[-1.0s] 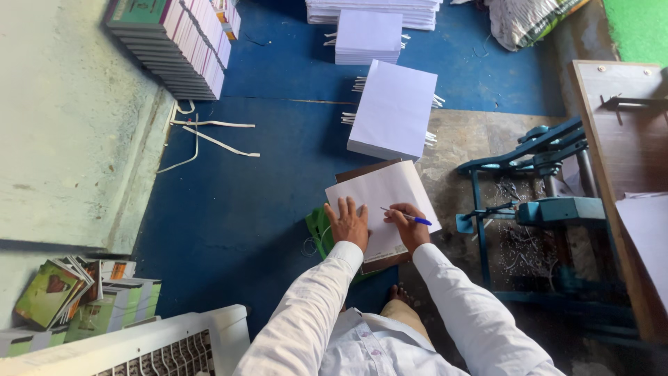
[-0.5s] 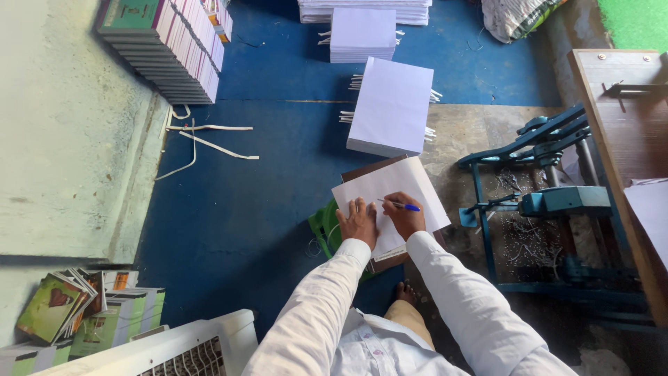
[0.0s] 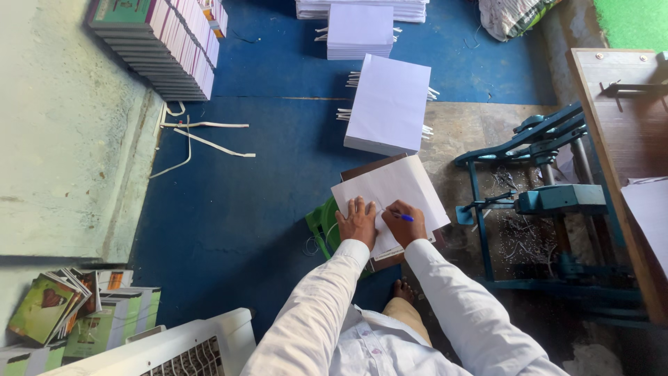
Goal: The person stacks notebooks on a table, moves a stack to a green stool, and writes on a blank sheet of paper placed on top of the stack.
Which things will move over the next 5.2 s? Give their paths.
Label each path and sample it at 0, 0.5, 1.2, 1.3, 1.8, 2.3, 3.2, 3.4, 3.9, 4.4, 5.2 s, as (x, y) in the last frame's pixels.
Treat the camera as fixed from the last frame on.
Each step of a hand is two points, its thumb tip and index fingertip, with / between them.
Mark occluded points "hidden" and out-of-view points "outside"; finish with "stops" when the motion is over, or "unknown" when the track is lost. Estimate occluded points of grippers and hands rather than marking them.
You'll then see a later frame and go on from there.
blue-capped pen: (399, 214) (404, 206) (406, 199) (409, 204) (413, 198) (416, 195) (425, 205) (430, 205) (475, 196) (577, 166) outside
left hand: (375, 229)/(372, 200) (379, 231)/(374, 201) (378, 229)/(372, 200) (378, 230)/(372, 199) (379, 230)/(372, 200) (377, 229)/(371, 199) (375, 229)/(369, 199) (372, 232)/(364, 202) (368, 233)/(359, 205) (371, 228)/(366, 204) (377, 234)/(370, 206)
right hand: (386, 212)/(388, 210) (389, 201)/(390, 199) (393, 198)/(394, 196) (394, 201)/(395, 200) (398, 193)/(398, 193) (401, 191)/(401, 191) (408, 198)/(406, 198) (411, 197)/(411, 195) (446, 200)/(443, 199) (541, 171)/(537, 171) (641, 159)/(646, 163)

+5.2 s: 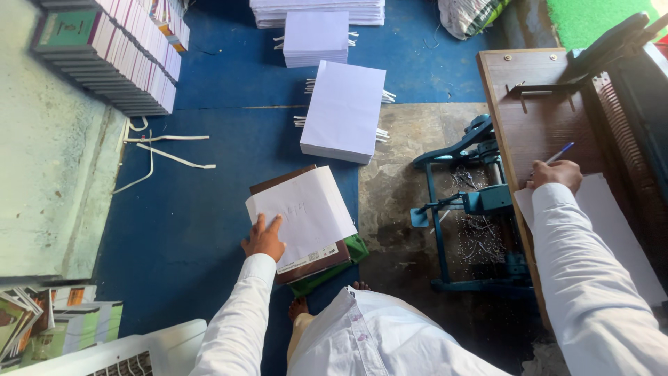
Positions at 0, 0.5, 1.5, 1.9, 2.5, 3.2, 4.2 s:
blue-capped pen: (552, 159) (541, 158) (481, 176) stops
white paper sheet: (302, 215) (302, 215) (291, 229) (301, 227) (300, 226) (301, 229) (306, 222)
left hand: (284, 244)/(279, 215) (280, 245)/(275, 216) (269, 242)/(254, 222) (282, 229)/(265, 221) (285, 224)/(270, 223) (280, 228)/(275, 225) (239, 245)/(251, 251)
right hand: (536, 162)/(545, 166) (509, 156)/(518, 150) (313, 229)/(327, 210) (312, 234)/(332, 215) (312, 233)/(334, 221) (311, 235)/(335, 223) (363, 206)/(365, 224)

